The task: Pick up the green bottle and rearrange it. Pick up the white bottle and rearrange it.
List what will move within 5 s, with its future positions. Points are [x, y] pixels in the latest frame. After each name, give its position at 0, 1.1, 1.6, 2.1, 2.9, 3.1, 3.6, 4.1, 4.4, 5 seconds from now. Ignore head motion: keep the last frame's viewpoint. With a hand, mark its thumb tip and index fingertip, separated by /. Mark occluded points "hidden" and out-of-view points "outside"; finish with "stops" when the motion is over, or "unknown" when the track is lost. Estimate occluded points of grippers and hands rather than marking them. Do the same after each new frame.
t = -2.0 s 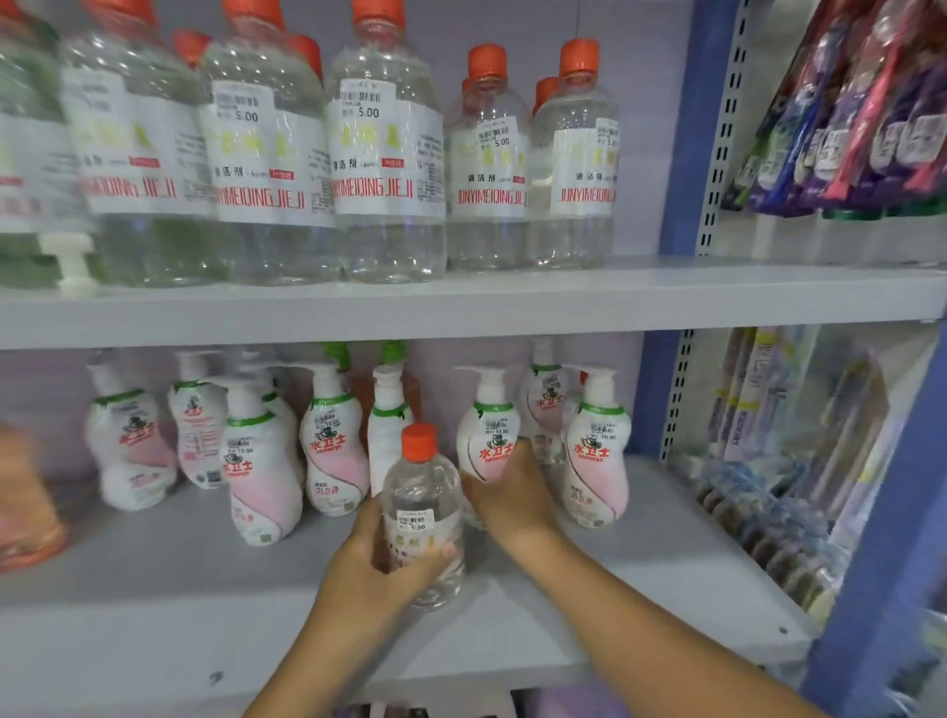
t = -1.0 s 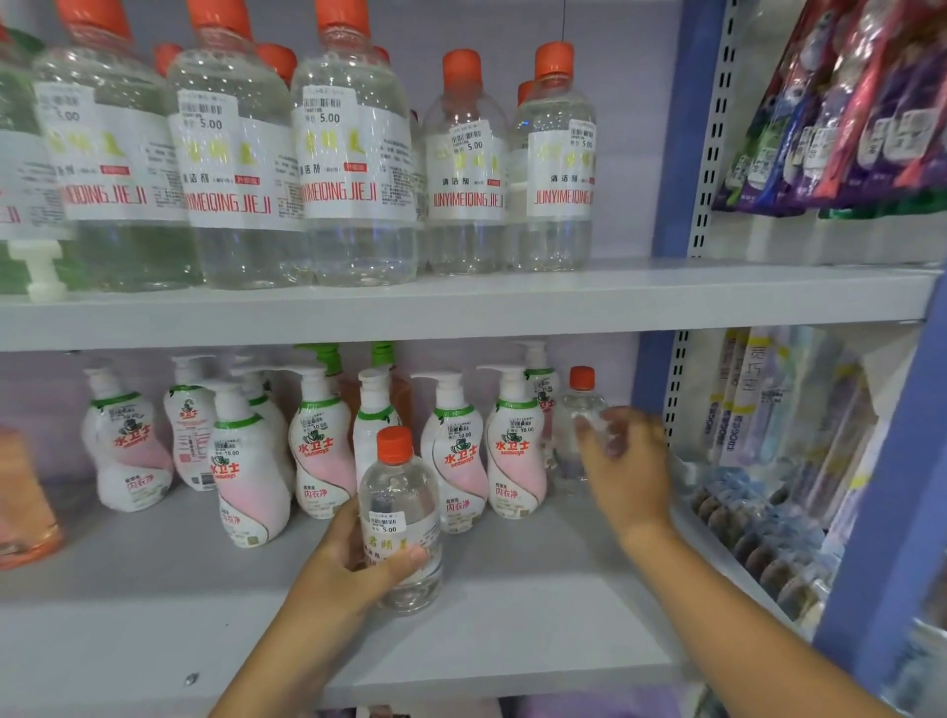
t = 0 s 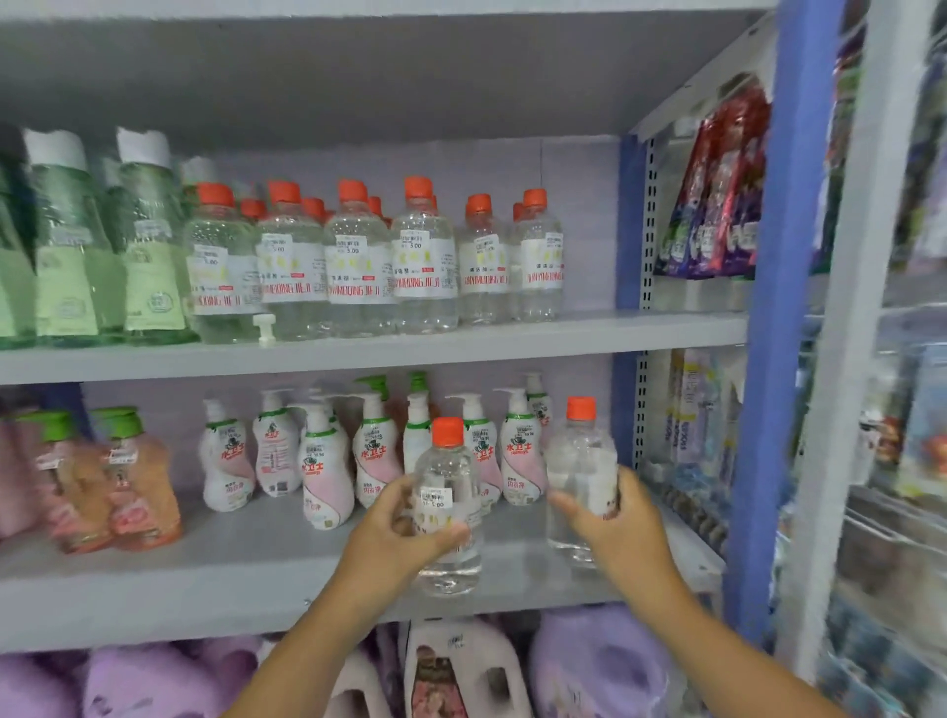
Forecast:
clear bottle with orange cap: [447, 511] [492, 257] stops
clear bottle with orange cap: [582, 481] [575, 250] [550, 253] stops
white and pink pump bottle: [479, 452] [479, 452] [479, 452] [479, 452] [479, 452] [479, 452] [479, 452] [475, 450] [487, 466] [581, 488]
white and pink pump bottle: [521, 452] [521, 452] [521, 452] [521, 452] [521, 452] [521, 452] [521, 452] [520, 449] [557, 464] [647, 483]
left hand: [471, 534]/[438, 483] [529, 246]/[457, 231] [531, 255]/[452, 254] [504, 277]/[471, 278] [503, 280]/[459, 272] [500, 282]/[459, 270] [511, 477]/[478, 435] [486, 476]/[472, 452] [500, 492]/[483, 465] [597, 520]/[574, 487]
right hand: [550, 497]/[576, 478] [558, 243]/[568, 256] [525, 255]/[547, 273] [538, 284]/[543, 274] [530, 290]/[559, 270] [537, 289]/[559, 273] [564, 474]/[569, 420] [509, 477]/[515, 456] [548, 490]/[554, 468] [642, 515]/[644, 470]

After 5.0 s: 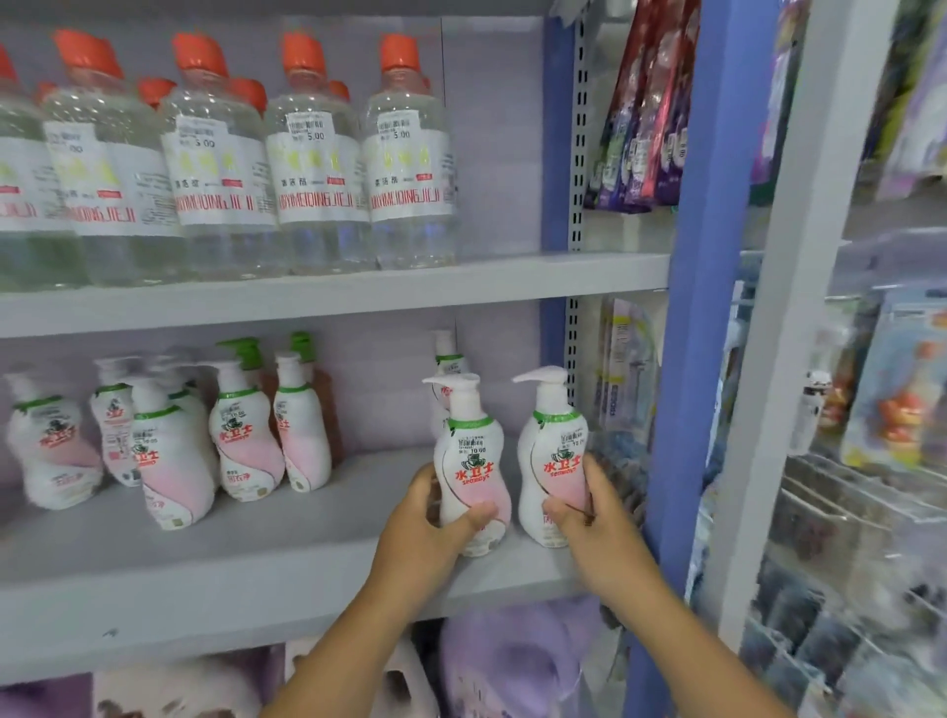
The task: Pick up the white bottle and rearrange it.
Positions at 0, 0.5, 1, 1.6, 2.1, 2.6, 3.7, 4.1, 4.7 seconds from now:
white and pink pump bottle: [472, 474] [500, 457] [489, 439] [480, 421] stops
white and pink pump bottle: [553, 465] [560, 441] [557, 434] [545, 408] stops
white and pink pump bottle: [300, 429] [300, 429] [300, 429] [300, 429] [305, 424] [270, 452] [471, 493] [495, 477] [501, 463]
white and pink pump bottle: [448, 385] [448, 385] [448, 385] [448, 385] [442, 384] [365, 423] [548, 468] [568, 459] [572, 453]
left hand: [492, 511]/[466, 472] [511, 506]/[490, 463] [495, 483]/[487, 447] [333, 449]/[314, 423] [312, 416]/[275, 363] [287, 435]/[266, 396] [497, 526]/[463, 463] [503, 525]/[485, 474] [506, 506]/[492, 478]
right hand: [547, 502]/[551, 448] [553, 482]/[571, 443] [564, 474]/[578, 434] [448, 514]/[452, 467] [403, 390]/[468, 375] [328, 448]/[373, 431] [516, 510]/[572, 455] [552, 502]/[594, 458] [552, 490]/[595, 450]

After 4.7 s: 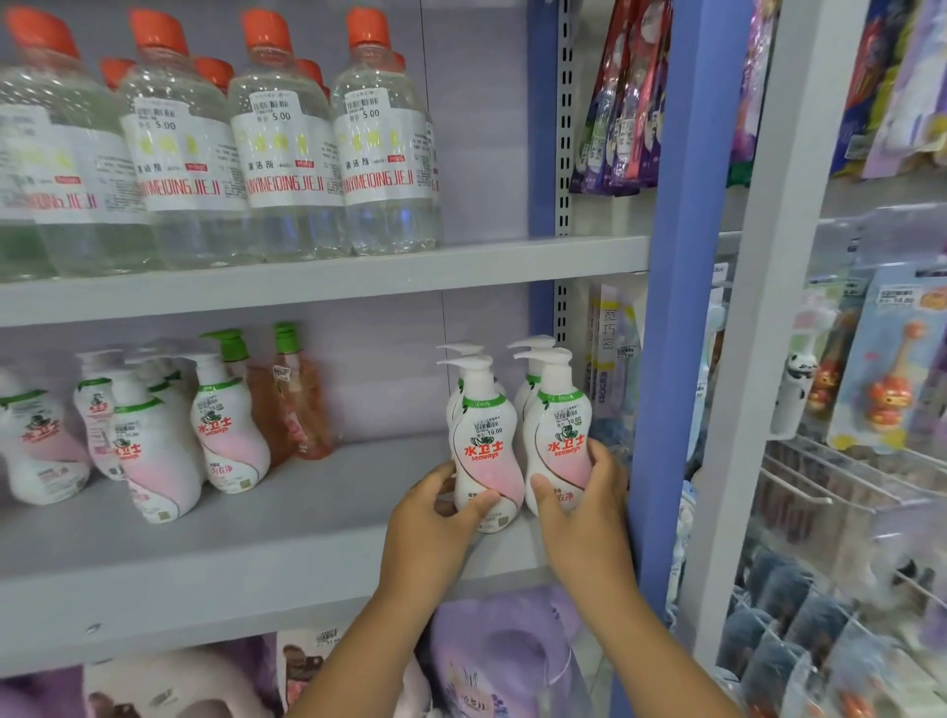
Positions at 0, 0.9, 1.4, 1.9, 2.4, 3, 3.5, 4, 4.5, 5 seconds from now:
white and pink pump bottle: [155, 454] [155, 454] [154, 454] [223, 467] [355, 469] [339, 455] [338, 460] [335, 465] [337, 466] [347, 467]
white and pink pump bottle: [228, 429] [228, 429] [228, 422] [336, 462] [432, 481] [390, 446] [359, 450] [388, 452] [405, 431] [402, 428]
left hand: [492, 494]/[477, 467] [151, 463]/[105, 446] [165, 479]/[148, 462] [218, 512]/[208, 473] [355, 509]/[342, 464] [332, 490]/[328, 459] [331, 496]/[330, 465] [328, 505]/[326, 468] [333, 505]/[332, 474] [344, 507]/[340, 468]
right hand: [537, 478]/[581, 437] [224, 472]/[240, 441] [166, 442]/[201, 407] [297, 485]/[329, 460] [399, 513]/[446, 465] [369, 467]/[426, 433] [371, 409]/[404, 374] [370, 386]/[388, 370] [385, 372]/[397, 357] [425, 369]/[456, 344]

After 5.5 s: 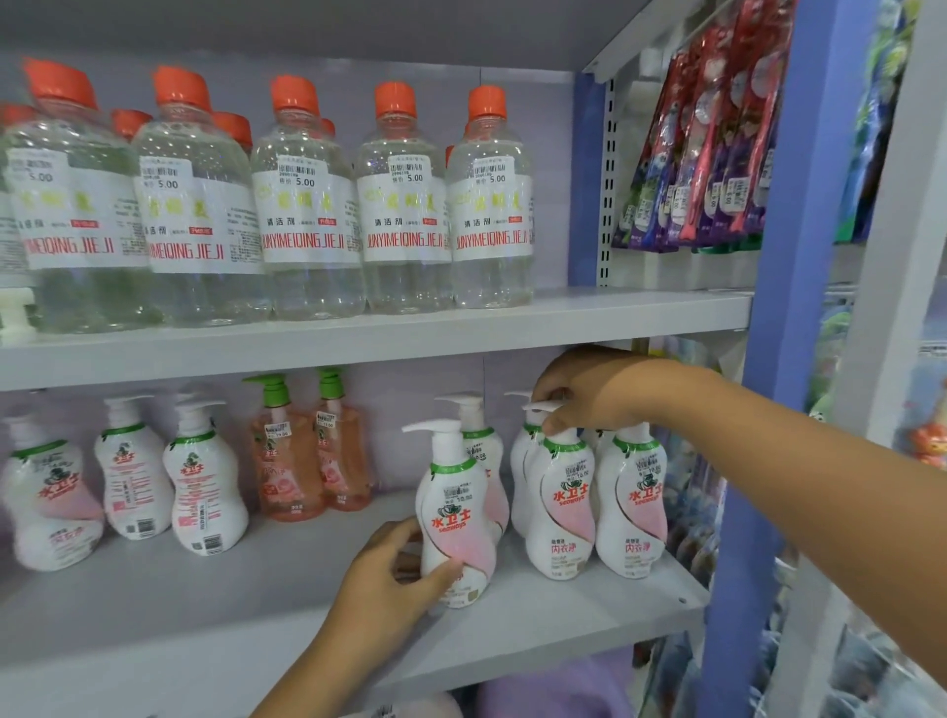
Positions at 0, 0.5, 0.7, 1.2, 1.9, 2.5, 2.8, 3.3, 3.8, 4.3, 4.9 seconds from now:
white and pink pump bottle: [456, 523] [490, 514] stops
peach bottle with green pump: [286, 456] [286, 456] [286, 456] [291, 453] [300, 499] outside outside outside outside outside outside
peach bottle with green pump: [340, 449] [340, 449] [340, 449] [338, 450] [374, 480] [77, 601] outside outside outside outside outside
left hand: [455, 570]/[444, 529] [455, 544]/[435, 506] [314, 510]/[307, 490] [293, 454]/[279, 441] [318, 544]/[287, 510] outside outside outside outside outside outside
right hand: [541, 430]/[548, 418] [470, 409]/[465, 355] [368, 428]/[364, 382] [314, 459]/[309, 468] [341, 524]/[345, 518] [22, 660]/[47, 602] outside outside outside outside outside

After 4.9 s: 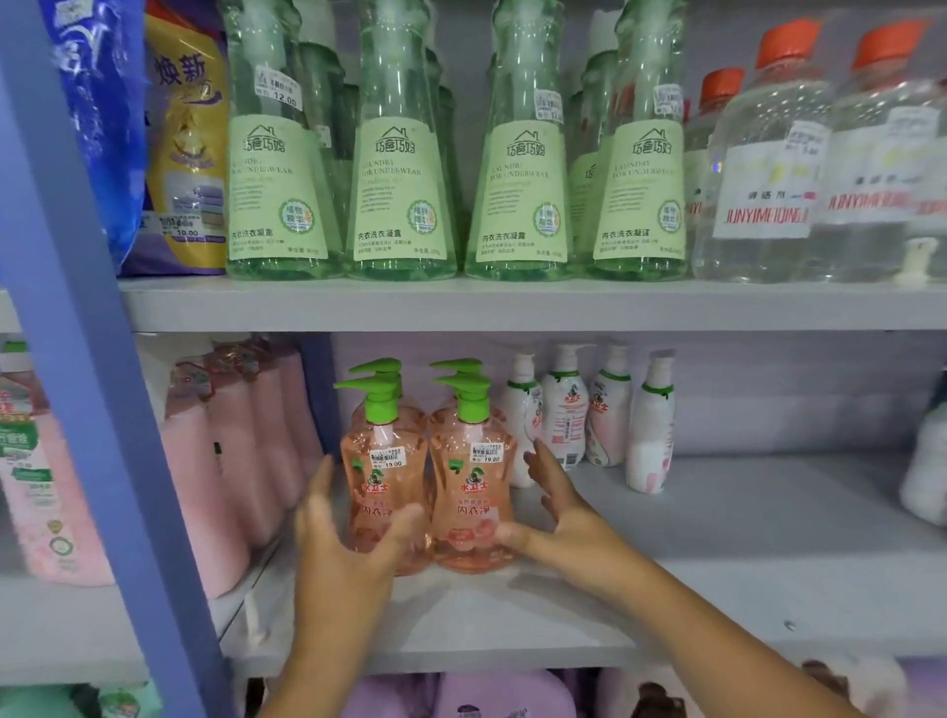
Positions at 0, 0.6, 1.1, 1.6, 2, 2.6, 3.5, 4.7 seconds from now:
white and pink pump bottle: [521, 417] [529, 420] [538, 432] [714, 477] [804, 487] [826, 499] outside outside
white and pink pump bottle: [651, 428] [651, 426] [660, 436] [846, 494] [873, 500] [910, 501] [899, 459] [923, 426]
left hand: [426, 507]/[346, 454] [588, 462]/[565, 451] [570, 463]/[551, 452] [726, 528]/[712, 487] [861, 515]/[817, 468] [853, 488]/[836, 439] outside/[938, 428] outside
right hand: [489, 531]/[529, 435] [654, 469]/[659, 425] [641, 476]/[658, 460] [857, 556]/[848, 483] [900, 508]/[894, 461] [946, 427]/[907, 399] [922, 393]/[902, 372] outside

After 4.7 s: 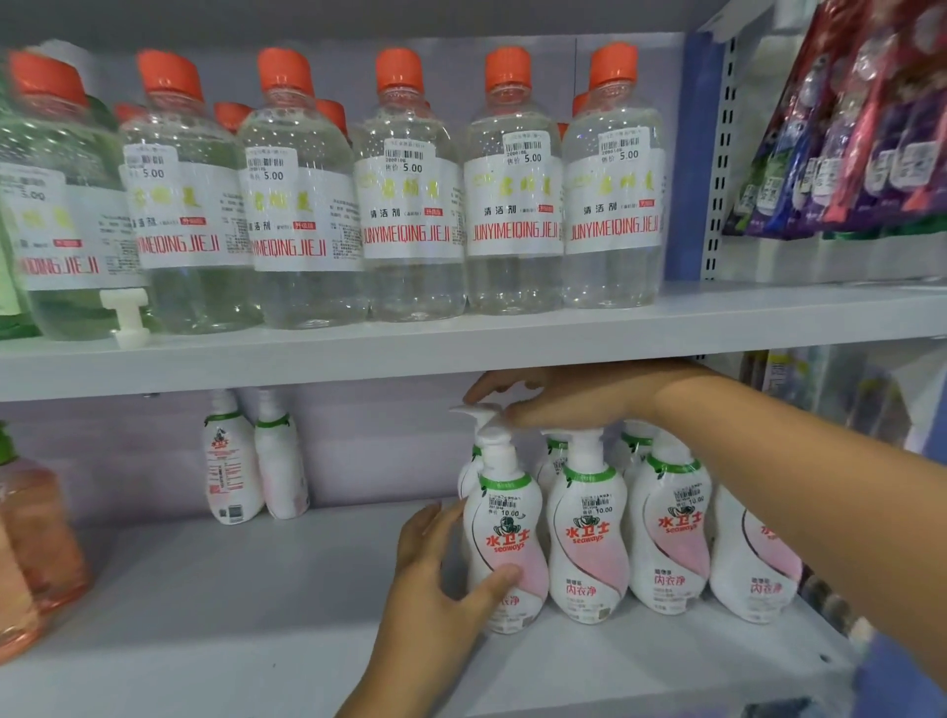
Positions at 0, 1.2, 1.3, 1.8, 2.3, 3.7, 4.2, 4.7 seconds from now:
white and pink pump bottle: [479, 471] hidden hidden [475, 490] stops
white and pink pump bottle: [231, 462] [231, 462] [231, 462] [231, 462] [231, 473] [289, 555] [315, 555] [345, 555]
white and pink pump bottle: [280, 459] [280, 459] [280, 459] [280, 459] [265, 468] [378, 537] [425, 511] [423, 505]
left hand: [520, 577]/[477, 498] [447, 535]/[448, 517] [403, 531]/[399, 511] [229, 535]/[232, 521] [233, 483]/[226, 462] [300, 550]/[287, 504] [347, 548]/[316, 498] [336, 595]/[346, 518]
right hand: [483, 427]/[460, 407] [464, 452]/[437, 409] [416, 456]/[391, 423] [275, 523]/[294, 510] [243, 483]/[227, 469] [357, 456]/[375, 433] [414, 430]/[408, 414] [424, 425]/[416, 405]

